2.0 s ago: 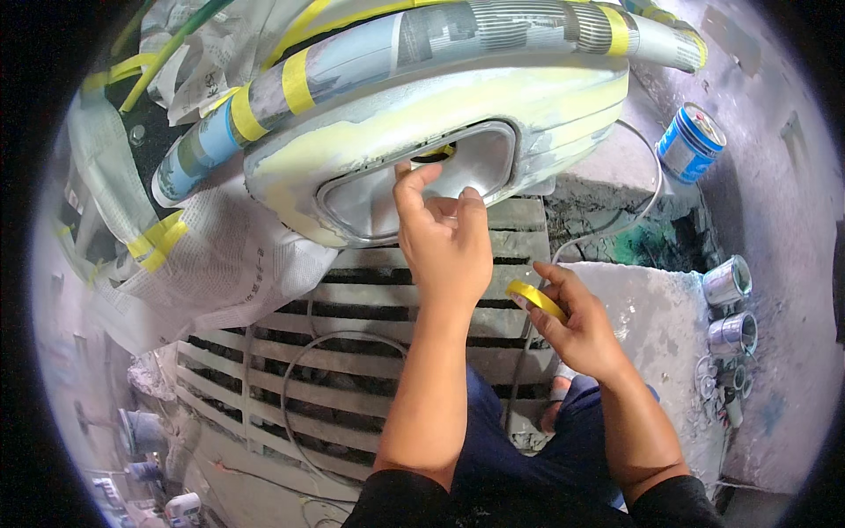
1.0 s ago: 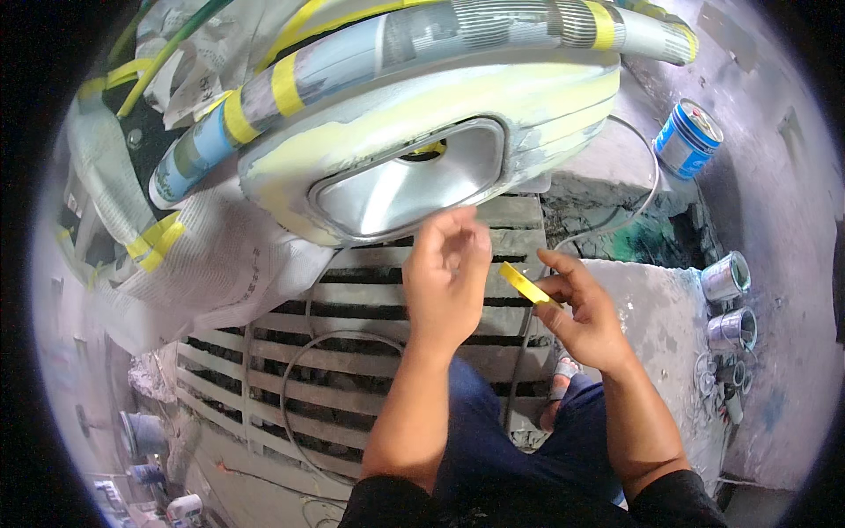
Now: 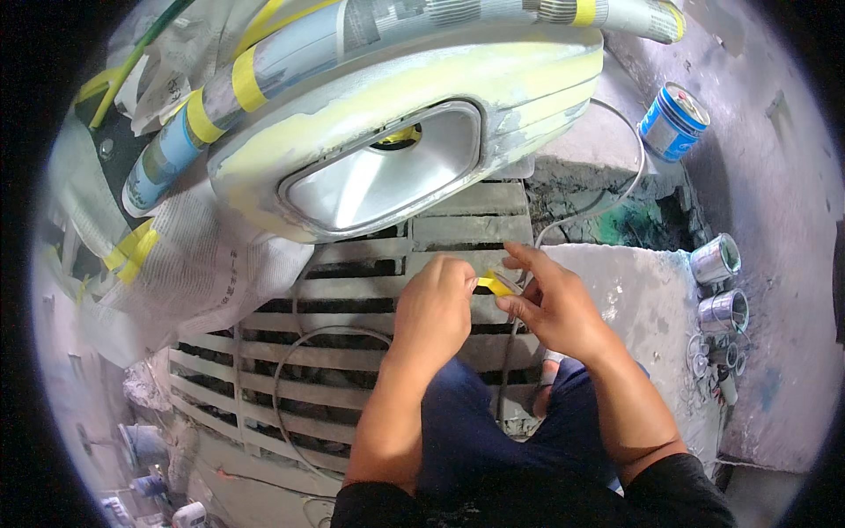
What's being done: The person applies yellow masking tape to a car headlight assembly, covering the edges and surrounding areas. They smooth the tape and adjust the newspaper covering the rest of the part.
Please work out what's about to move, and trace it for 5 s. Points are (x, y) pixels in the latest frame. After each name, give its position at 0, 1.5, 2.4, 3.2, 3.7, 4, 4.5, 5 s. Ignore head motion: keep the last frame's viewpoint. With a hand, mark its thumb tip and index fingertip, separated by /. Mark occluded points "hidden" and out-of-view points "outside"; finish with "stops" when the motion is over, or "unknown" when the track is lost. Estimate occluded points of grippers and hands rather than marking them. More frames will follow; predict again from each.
yellow masking tape roll: (506, 285) (493, 298) (520, 345) (515, 341) (515, 339) (515, 336) (518, 330) (519, 327)
short yellow tape strip: hidden (385, 183) (403, 140) (404, 139) (409, 135) (406, 137) stops
left hand: (471, 282)/(464, 275) (364, 210)/(352, 203) (381, 167)/(368, 164) (383, 164)/(370, 153) (390, 152)/(378, 143) (390, 149)/(366, 143) (384, 154)/(366, 150) (385, 149)/(365, 142)
right hand: (509, 303)/(509, 248) (517, 326)/(484, 285) (527, 338)/(492, 276) (521, 336)/(485, 280) (516, 334)/(488, 279) (522, 332)/(487, 277) (522, 326)/(491, 272) (523, 322)/(492, 268)

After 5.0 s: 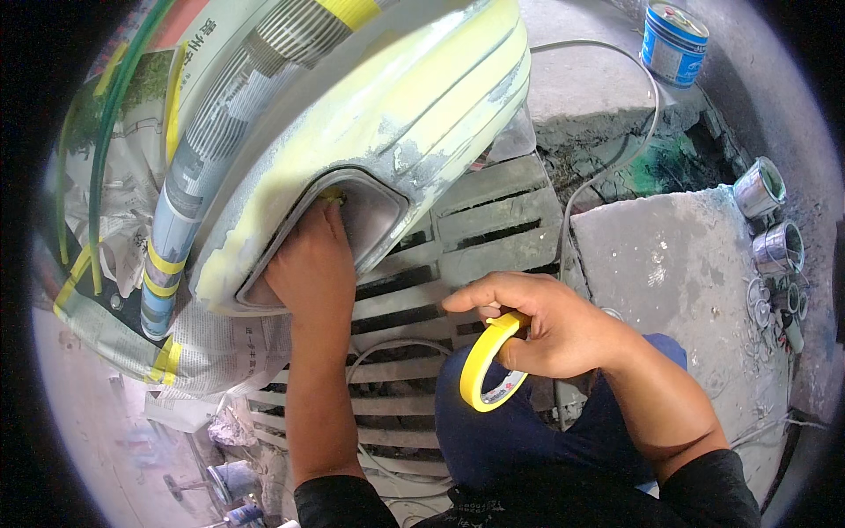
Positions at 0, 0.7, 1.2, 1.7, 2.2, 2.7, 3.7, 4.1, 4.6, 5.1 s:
yellow masking tape roll: (495, 362) (501, 358) (530, 346) (574, 334) (580, 341) (588, 328) (531, 267) (505, 275) (530, 317) (506, 332)
short yellow tape strip: (333, 195) (332, 198) (317, 216) stops
left hand: (334, 205)/(317, 202) (338, 201)/(313, 200) (374, 235)/(350, 219) (386, 180)/(342, 185) (387, 173)/(337, 175) (403, 191)/(360, 184) (398, 250)/(383, 222) (484, 314)/(465, 295) (468, 299)/(457, 299) (413, 308)/(416, 300)
right hand: (504, 353)/(455, 305) (505, 349)/(460, 304) (502, 350)/(470, 301) (507, 333)/(491, 282) (504, 331)/(495, 284) (515, 312)/(506, 270) (524, 305)/(514, 227) (506, 326)/(490, 261) (497, 314)/(477, 281) (482, 375)/(446, 355)

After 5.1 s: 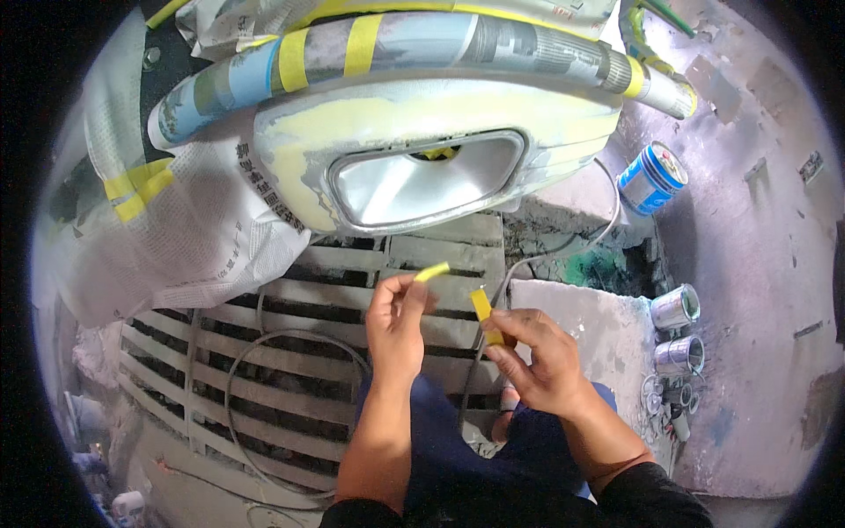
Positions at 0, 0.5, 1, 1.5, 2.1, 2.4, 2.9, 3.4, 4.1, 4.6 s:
yellow masking tape roll: (495, 331) outside outside (530, 17) (438, 257) (412, 330) stops
short yellow tape strip: (432, 272) (422, 256) (427, 218) (432, 186) (435, 177) (412, 242) (397, 251) (433, 251) (440, 234) (436, 193)
left hand: (416, 285)/(414, 281) (395, 292)/(406, 270) (413, 279)/(426, 233) (439, 256)/(434, 201) (443, 235)/(441, 192) (393, 291)/(403, 258) (379, 303)/(392, 263) (414, 301)/(432, 254) (436, 303)/(449, 238) (467, 302)/(457, 242)
right hand: (492, 354)/(491, 319) (619, 32)/outside (632, 21)/outside (568, 23)/outside (488, 209)/(469, 171) (528, 243)/(513, 204) (475, 271)/(470, 237) (443, 255)/(454, 219) (445, 251)/(460, 211) (455, 199)/(451, 162)

